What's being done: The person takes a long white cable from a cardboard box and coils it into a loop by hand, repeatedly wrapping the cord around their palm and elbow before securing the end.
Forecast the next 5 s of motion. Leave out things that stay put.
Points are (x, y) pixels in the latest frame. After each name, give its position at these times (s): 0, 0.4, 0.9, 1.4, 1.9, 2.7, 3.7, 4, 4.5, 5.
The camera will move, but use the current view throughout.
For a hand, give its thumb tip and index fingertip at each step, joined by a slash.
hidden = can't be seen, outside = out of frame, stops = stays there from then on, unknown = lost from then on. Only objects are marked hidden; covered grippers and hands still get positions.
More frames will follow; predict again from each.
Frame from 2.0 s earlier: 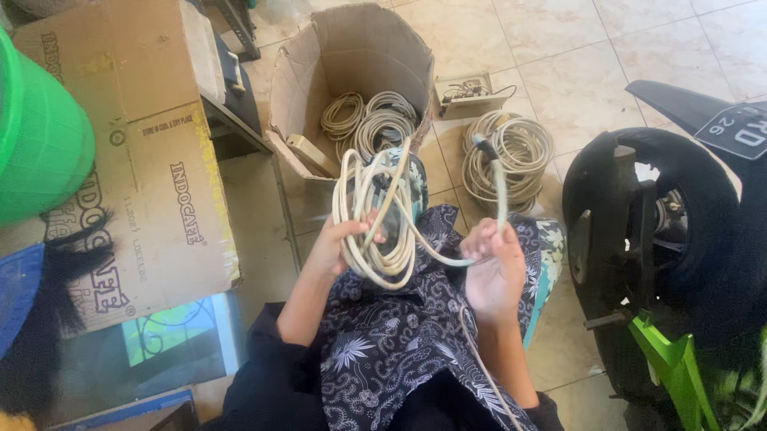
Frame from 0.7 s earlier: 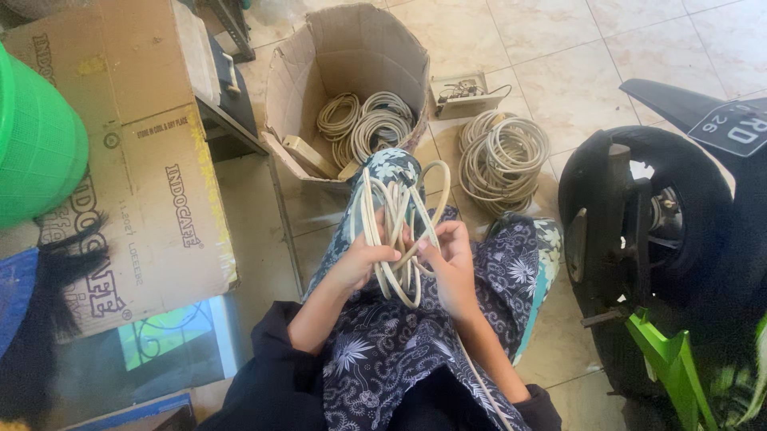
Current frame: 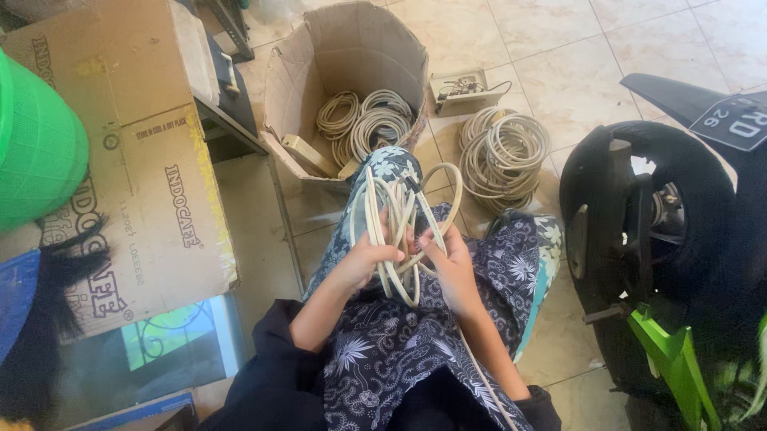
long white cable: (403, 233) (396, 228) (379, 218) (394, 191) (457, 138) (540, 168) (547, 171) (562, 165) (640, 208) (634, 186)
left hand: (398, 256)/(401, 206) (379, 243)/(389, 204) (340, 210)/(353, 190) (391, 219)/(394, 191) (462, 166)/(484, 131) (528, 184)/(542, 172) (466, 112)/(471, 111) (462, 114)/(476, 105) (433, 87)/(436, 125) (477, 139)/(486, 121)
right hand: (425, 240)/(427, 237) (423, 248)/(419, 245) (456, 227)/(437, 223) (440, 196)/(428, 194) (523, 212)/(517, 200) (517, 214)/(511, 196) (587, 243)/(582, 239) (610, 246)/(614, 235) (689, 258)/(678, 247) (621, 219)/(612, 204)

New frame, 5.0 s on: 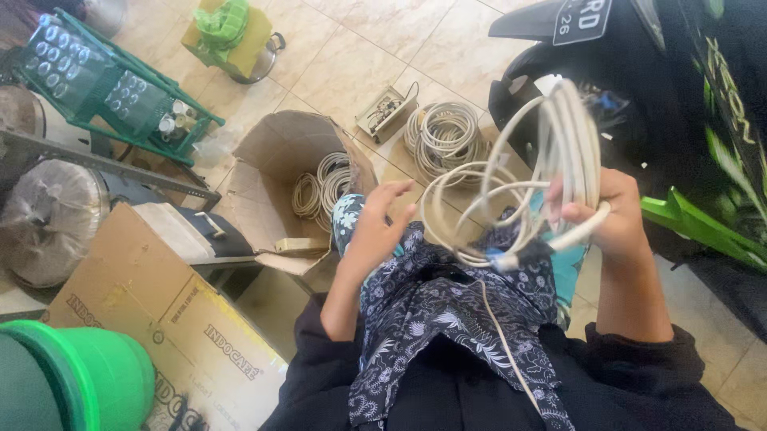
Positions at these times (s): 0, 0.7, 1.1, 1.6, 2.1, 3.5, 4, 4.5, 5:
long white cable: (557, 174) (478, 193) (424, 197) (417, 182) (421, 170) (381, 205) (360, 207) (396, 213) (412, 227)
left hand: (409, 207)/(407, 185) (455, 188)/(485, 162) (383, 188)/(388, 166) (398, 201)/(400, 169) (399, 180)/(402, 152) (345, 224)/(350, 190) (329, 225)/(326, 199) (386, 236)/(387, 209) (398, 236)/(397, 212)
right hand: (564, 213)/(552, 196) (469, 221)/(467, 211) (551, 154)/(542, 172) (469, 197)/(475, 179) (421, 189)/(414, 163) (453, 253)/(420, 261) (427, 243)/(396, 216) (403, 251)/(385, 201) (411, 233)/(397, 208)

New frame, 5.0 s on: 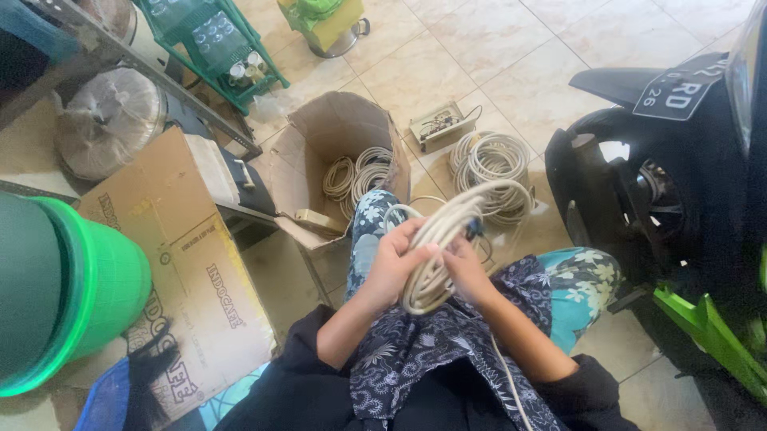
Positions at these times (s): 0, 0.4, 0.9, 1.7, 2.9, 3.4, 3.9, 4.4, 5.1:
long white cable: (441, 245) (434, 248) (408, 221) (437, 216) (454, 234) (462, 230) (451, 252) (453, 258) (464, 273)
left hand: (432, 247)/(437, 225) (416, 235)/(427, 229) (403, 218)/(403, 197) (377, 221)/(375, 220) (431, 240)/(456, 232) (417, 238)/(444, 228) (436, 261)/(451, 256) (456, 273)/(466, 263) (467, 298)/(468, 259)
right hand: (435, 251)/(429, 223) (436, 245)/(422, 231) (425, 258)/(413, 246) (482, 214)/(463, 230) (457, 260)/(451, 240) (506, 232)/(501, 240) (484, 251)/(474, 249) (482, 262)/(476, 239) (478, 294)/(474, 277)

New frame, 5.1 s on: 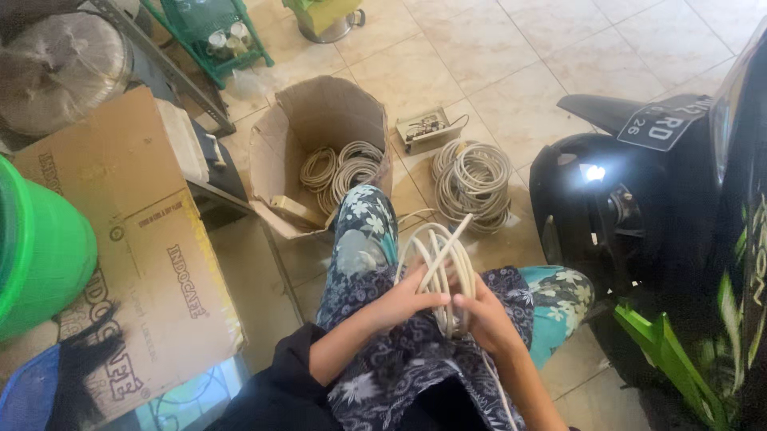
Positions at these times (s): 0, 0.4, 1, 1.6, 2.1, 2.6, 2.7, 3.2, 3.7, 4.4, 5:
long white cable: (443, 273) (458, 274) (542, 210) (541, 223) (572, 236) (557, 234) (552, 241) (485, 194) (537, 247) (563, 295) (567, 248)
left hand: (445, 297)/(449, 259) (464, 294)/(469, 264) (563, 220)/(568, 188) (481, 180)/(492, 193) (407, 164)/(413, 189) (439, 168)/(452, 163) (428, 164)/(439, 164) (414, 174)/(421, 164) (525, 263)/(541, 244) (542, 297)/(546, 277) (545, 217)/(558, 205)
right hand: (455, 295)/(451, 278) (459, 291)/(454, 262) (524, 242)/(532, 214) (596, 243)/(579, 237) (620, 268)/(604, 267) (616, 267)/(597, 266) (616, 265)/(594, 270) (606, 243)/(615, 229) (587, 233)/(537, 198) (671, 270)/(651, 250) (680, 298)/(676, 264)

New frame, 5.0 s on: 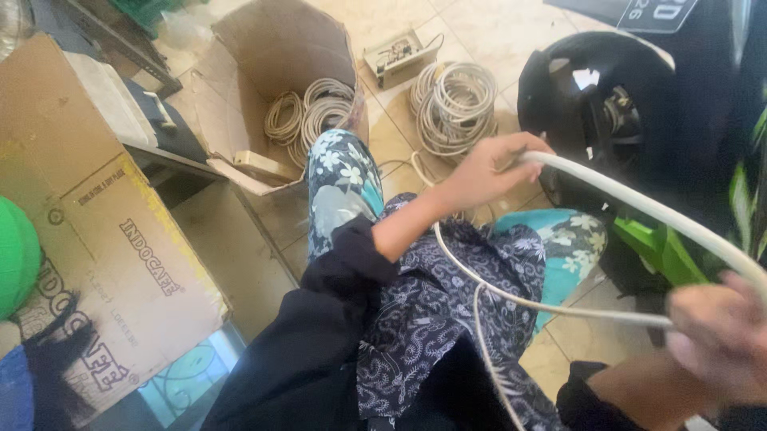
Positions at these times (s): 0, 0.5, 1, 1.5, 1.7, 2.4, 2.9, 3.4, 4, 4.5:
long white cable: (563, 204) (494, 200) (474, 182) (516, 204) (549, 168) (523, 217) (524, 225) (528, 197) (535, 140) (524, 212)
left hand: (540, 170)/(553, 156) (470, 194)/(464, 192) (464, 197)/(462, 175) (496, 209)/(495, 183) (485, 168)/(484, 156) (513, 206)/(500, 203) (537, 239)/(533, 215) (511, 201)/(506, 198) (489, 160)/(485, 159) (486, 244)/(507, 223)
right hand: (688, 251)/(684, 213) (753, 229)/outside (483, 216)/(497, 166) (579, 258)/(568, 261) (705, 295)/(685, 297) (580, 210)/(626, 177) (558, 255)/(545, 260) outside/(764, 379) (653, 244)/(731, 229) (562, 185)/(557, 170)

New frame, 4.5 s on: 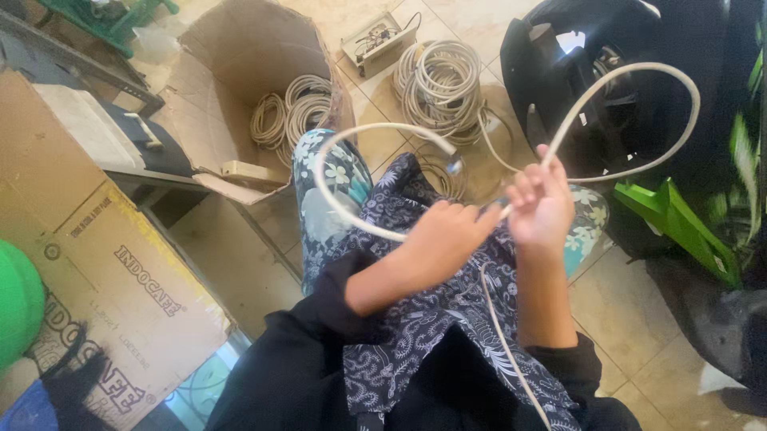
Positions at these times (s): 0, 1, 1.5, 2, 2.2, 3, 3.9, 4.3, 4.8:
long white cable: (509, 198) (482, 167) (476, 168) (499, 179) (508, 188) (520, 229) (487, 245) (479, 242) (512, 257)
left hand: (473, 235)/(492, 211) (386, 143)/(371, 170) (389, 156)/(380, 188) (414, 174)/(412, 178) (427, 179)/(430, 172) (461, 239)/(468, 232) (460, 216)/(457, 215) (458, 204)/(455, 203) (479, 212)/(481, 214)
right hand: (547, 164)/(540, 149) (584, 179)/(549, 177) (519, 188)/(500, 192) (598, 213)/(566, 215) (609, 221)/(590, 213) (610, 211)/(617, 193) (523, 230)/(536, 215) (517, 254)/(510, 248) (561, 256)/(563, 243)

